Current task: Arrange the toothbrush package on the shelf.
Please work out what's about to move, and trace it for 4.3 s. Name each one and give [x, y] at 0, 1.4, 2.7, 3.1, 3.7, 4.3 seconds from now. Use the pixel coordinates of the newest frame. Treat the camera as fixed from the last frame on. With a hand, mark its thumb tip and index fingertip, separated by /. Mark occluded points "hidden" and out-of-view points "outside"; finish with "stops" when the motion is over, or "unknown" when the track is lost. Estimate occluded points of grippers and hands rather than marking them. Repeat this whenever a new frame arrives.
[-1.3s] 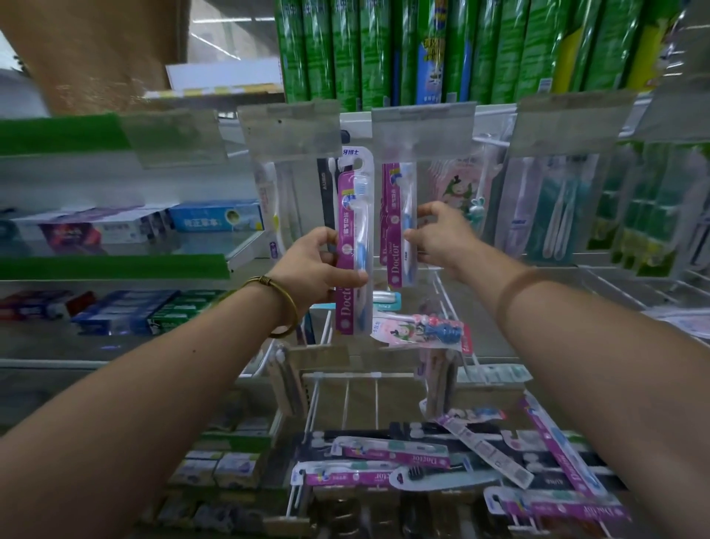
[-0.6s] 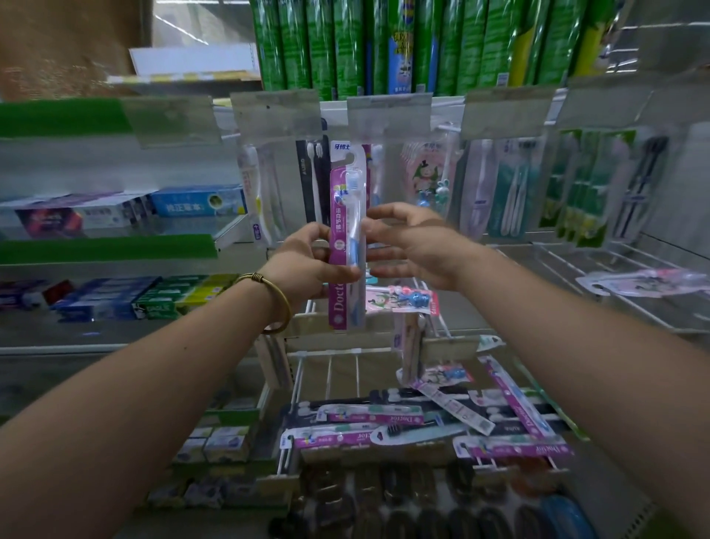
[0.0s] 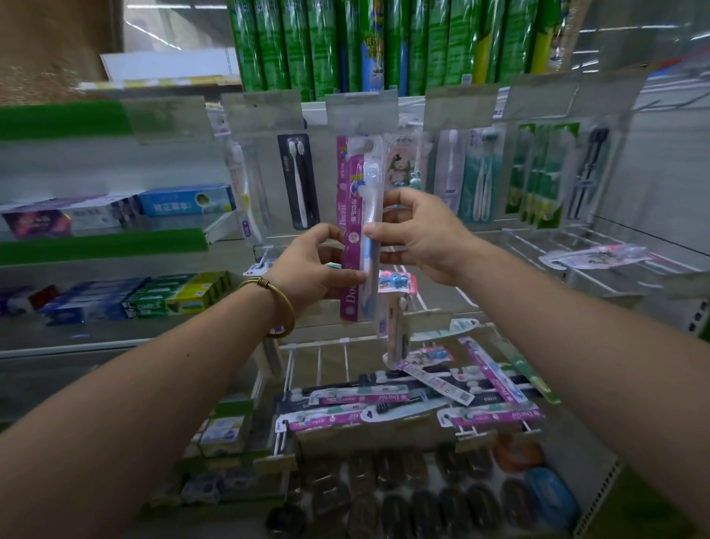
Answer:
purple Doctor toothbrush pack: [361, 230] [363, 205] [355, 184] [353, 183] [346, 177] [346, 177]
pink kids' toothbrush pack with blue bunny: [395, 282] [395, 282] [395, 282] [395, 282] [368, 276] [375, 271]
teal twin toothbrush pack: [340, 245] [340, 245] [340, 245] [340, 245] [340, 245] [326, 248]
left hand: [364, 275]/[355, 247] [355, 260]/[352, 243] [346, 229]/[346, 215] [344, 227]/[343, 213] [334, 247]/[332, 239] [303, 263]/[300, 254]
right hand: [364, 229]/[366, 210] [366, 201]/[364, 184] [355, 182]/[356, 172] [354, 182]/[360, 180] [377, 283]/[374, 270] [387, 279]/[388, 254]

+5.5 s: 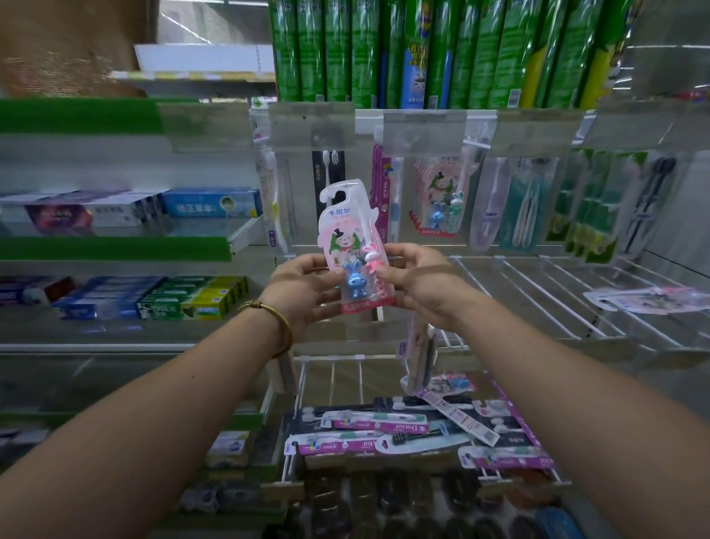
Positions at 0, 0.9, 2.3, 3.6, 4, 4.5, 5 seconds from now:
pink kids' toothbrush pack with blue bunny: [355, 248] [312, 245] [297, 241] [376, 275] [436, 279] [521, 278] [597, 280]
teal twin toothbrush pack: hidden [356, 274] [356, 272] [446, 293] [511, 288] [606, 284] [677, 278]
left hand: [345, 275]/[345, 268] [320, 278]/[306, 262] [305, 277]/[291, 258] [384, 320]/[367, 293] [440, 329]/[421, 300] [527, 333]/[507, 300] [602, 338]/[572, 298]
right hand: [372, 269]/[371, 254] [361, 260]/[359, 250] [338, 286]/[354, 267] [456, 329]/[458, 293] [511, 329]/[515, 295] [595, 325]/[596, 286] [655, 317]/[657, 280]

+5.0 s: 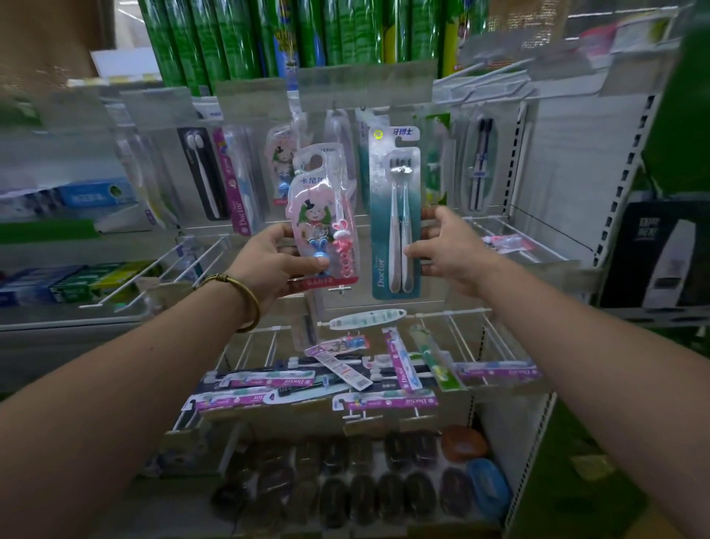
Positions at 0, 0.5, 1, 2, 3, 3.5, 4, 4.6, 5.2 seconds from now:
pink kids' toothbrush pack with blue bunny: [322, 219] [328, 206] [326, 192] [320, 176] [317, 192] [289, 191] [277, 181] [263, 174] [277, 174]
teal twin toothbrush pack: [395, 213] [403, 191] [394, 183] [375, 162] [370, 160] stops
left hand: [328, 266]/[318, 238] [336, 253]/[323, 229] [331, 236]/[320, 212] [324, 213]/[316, 198] [324, 239]/[313, 215] [303, 238]/[289, 213] [286, 228]/[272, 201] [273, 215]/[260, 188] [284, 210]/[270, 192]
right hand: [403, 251]/[407, 220] [414, 223]/[414, 187] [406, 212]/[407, 180] [385, 188]/[381, 169] [341, 199]/[339, 205] [308, 231]/[309, 206] [294, 219]/[296, 199] [287, 202]/[284, 179] [295, 204]/[295, 188]

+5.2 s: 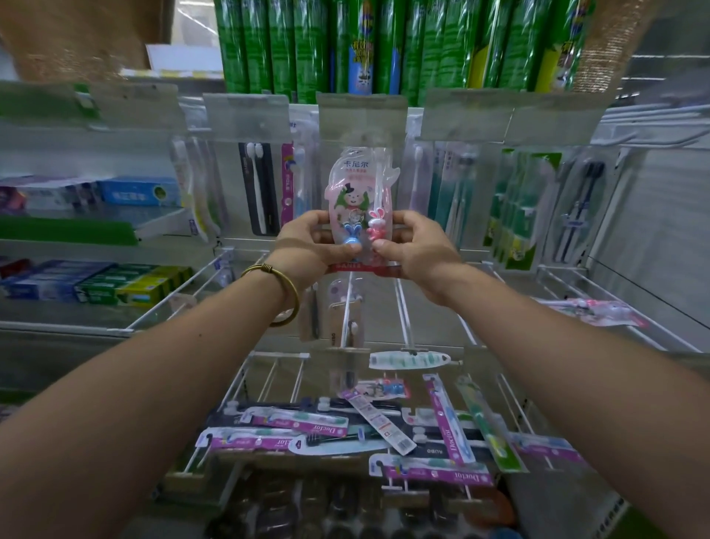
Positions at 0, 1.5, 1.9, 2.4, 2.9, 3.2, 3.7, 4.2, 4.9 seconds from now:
pink kids' toothbrush pack with blue bunny: [363, 207] [358, 192] stops
left hand: [362, 249]/[347, 224] [349, 250]/[329, 239] [347, 276]/[342, 271] [378, 280]/[377, 281] [395, 301]/[396, 305] [413, 326]/[418, 333] [495, 324]/[499, 333] [570, 286]/[571, 290] [550, 297]/[537, 284]
right hand: [375, 242]/[375, 223] [389, 241]/[386, 246] [406, 259]/[399, 270] [456, 266]/[445, 282] [484, 293]/[469, 312] [514, 324]/[498, 347] [613, 330]/[589, 342] [681, 274]/[665, 290] [635, 285]/[632, 287]

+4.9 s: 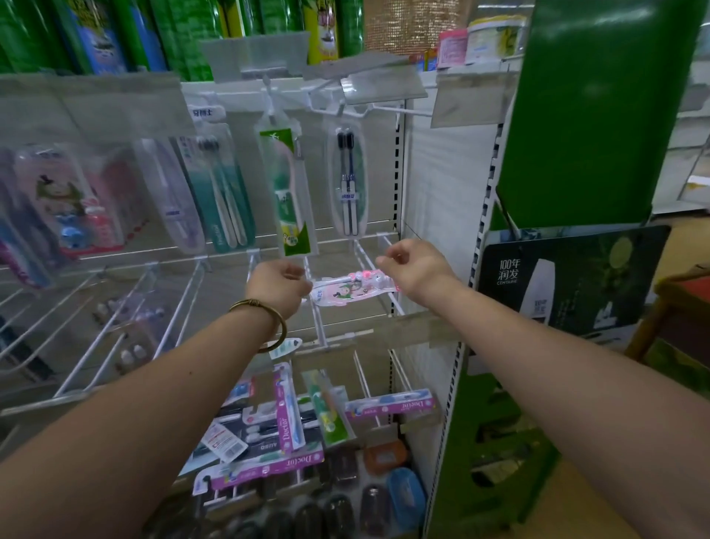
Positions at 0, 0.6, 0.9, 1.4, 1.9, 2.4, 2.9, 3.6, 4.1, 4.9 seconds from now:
pink kids' toothbrush pack with white bunny: [353, 288] [346, 291] [345, 280] [313, 263] [205, 312] [49, 379] outside outside outside [42, 225]
left hand: [307, 282]/[302, 270] [309, 299]/[304, 291] [308, 295]/[299, 276] [258, 272]/[251, 253] [116, 293]/[123, 271] outside outside outside outside outside
right hand: [374, 256]/[383, 256] [383, 284]/[381, 272] [382, 261]/[388, 267] [344, 261]/[362, 233] [215, 329]/[245, 299] [5, 450]/[43, 397] outside outside outside [36, 247]/[45, 219]

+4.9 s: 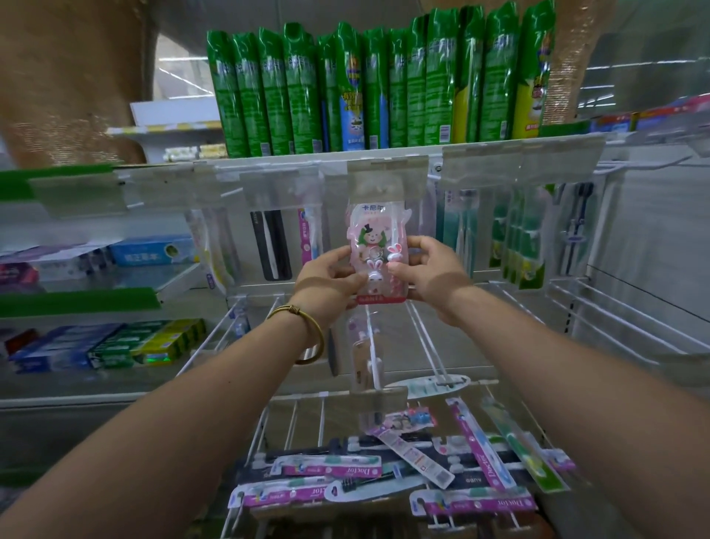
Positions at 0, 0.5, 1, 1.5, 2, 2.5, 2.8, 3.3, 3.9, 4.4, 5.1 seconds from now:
beige AUBO twin toothbrush pack: [367, 380] [367, 380] [367, 380] [367, 380] [367, 380] [367, 380] [367, 380] [367, 380] [367, 380] [367, 380] [370, 403]
left hand: [366, 277]/[358, 248] [370, 264]/[356, 235] [358, 285]/[337, 261] [324, 312]/[328, 313] [255, 384]/[267, 396] [216, 447]/[229, 458] [210, 458]/[222, 467] [225, 467]/[235, 476] [283, 425]/[289, 426] [329, 406]/[333, 408] [364, 417]/[363, 415]
right hand: [387, 264]/[392, 244] [382, 251]/[389, 230] [380, 259]/[391, 250] [398, 279]/[395, 297] [355, 360]/[346, 384] [318, 440]/[310, 465] [302, 459]/[293, 483] [302, 467]/[297, 491] [335, 421]/[332, 434] [371, 396]/[379, 404] [374, 413]/[375, 410]

